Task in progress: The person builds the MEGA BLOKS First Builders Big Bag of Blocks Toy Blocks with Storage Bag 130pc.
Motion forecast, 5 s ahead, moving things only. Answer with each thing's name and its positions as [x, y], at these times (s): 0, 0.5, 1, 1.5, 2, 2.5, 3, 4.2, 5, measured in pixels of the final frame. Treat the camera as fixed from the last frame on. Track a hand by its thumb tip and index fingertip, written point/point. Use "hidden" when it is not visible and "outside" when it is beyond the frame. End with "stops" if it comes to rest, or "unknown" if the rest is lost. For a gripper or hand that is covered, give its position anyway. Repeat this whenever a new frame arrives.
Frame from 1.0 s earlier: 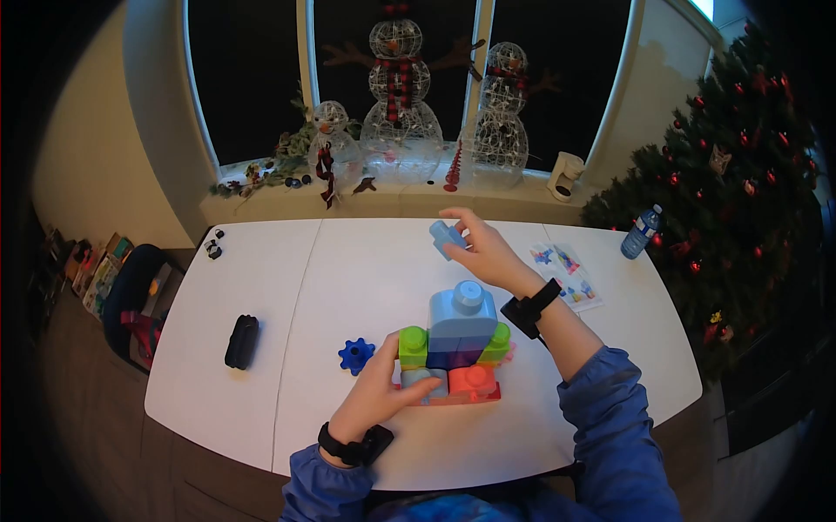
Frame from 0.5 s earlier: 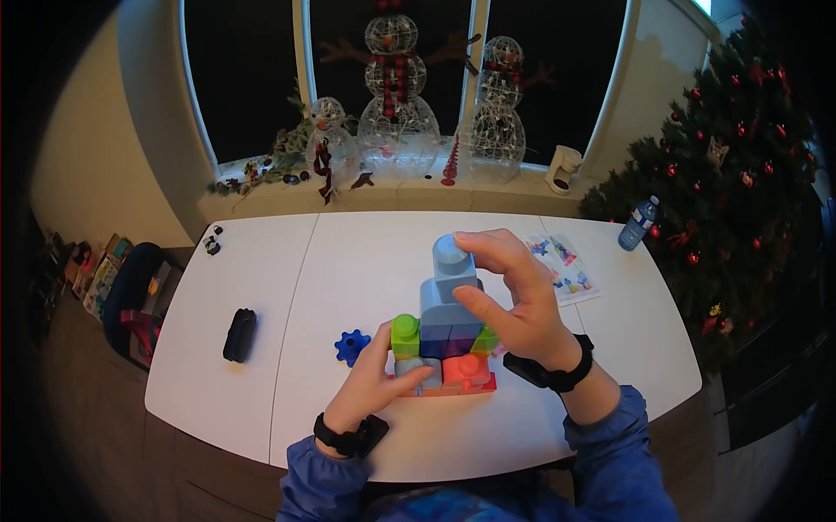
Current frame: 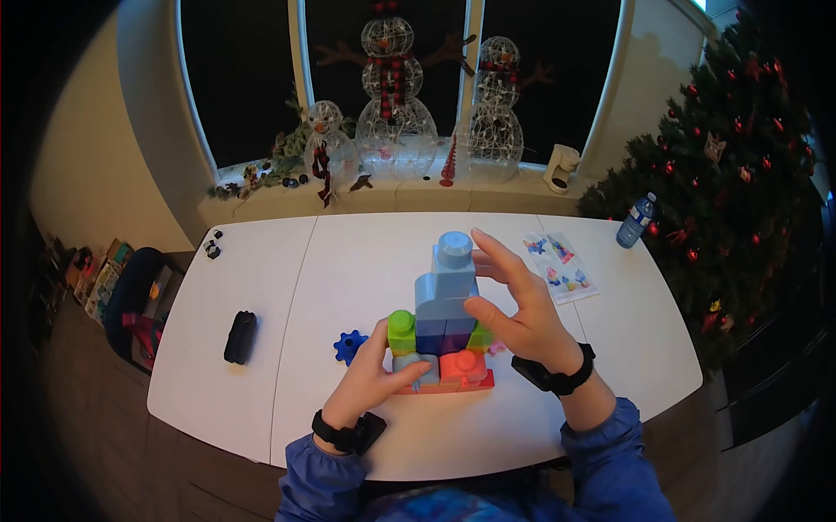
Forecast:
small light blue block: [453, 256] [459, 226] stops
multicolored block tower on red base: [443, 335] [449, 310] stops
dark blue gear piece: [350, 347] [350, 347] [355, 348] [383, 361] [424, 365] [421, 360] stops
left hand: [429, 366]/[408, 318] [424, 333]/[411, 290] [355, 352]/[346, 339] [383, 385]/[372, 361] [420, 386]/[409, 362] [415, 378]/[401, 291] [421, 379]/[404, 289] [421, 359]/[408, 286] [448, 300]/[443, 259]
right hand: [465, 302]/[470, 240] [482, 300]/[480, 277] stops

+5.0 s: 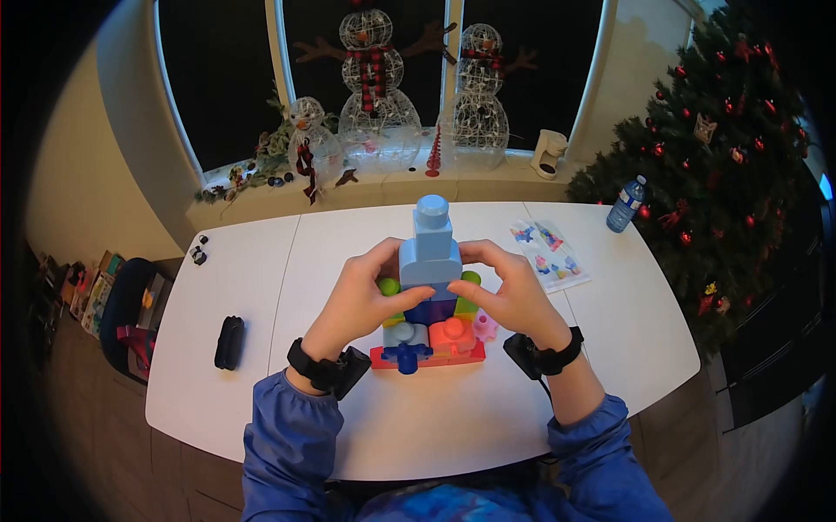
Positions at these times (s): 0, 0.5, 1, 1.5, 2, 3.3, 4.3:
small light blue block: [432, 221] [431, 216] [435, 217] [437, 216] [438, 217] [440, 216] [430, 195]
multicolored block tower on red base: [430, 308] [430, 306] [431, 304] [431, 304] [431, 304] [432, 303] [427, 286]
dark blue gear piece: [406, 356] [406, 356] [406, 356] [406, 356] [406, 356] [406, 356] [406, 335]
pink gear piece: [485, 325] [485, 319] [468, 356] [457, 356] [459, 353] [455, 345] [452, 329]
left hand: [427, 297]/[421, 254] [422, 311]/[418, 286] [422, 318]/[424, 296] [420, 317]/[423, 300] [420, 316]/[423, 300] [413, 322]/[406, 264] [405, 334]/[376, 253]
right hand: [453, 288]/[454, 255] [481, 323]/[482, 312] [474, 366]/[489, 354] [456, 371]/[472, 367] [459, 368]/[474, 366] [462, 354]/[488, 298] [452, 335]/[475, 254]

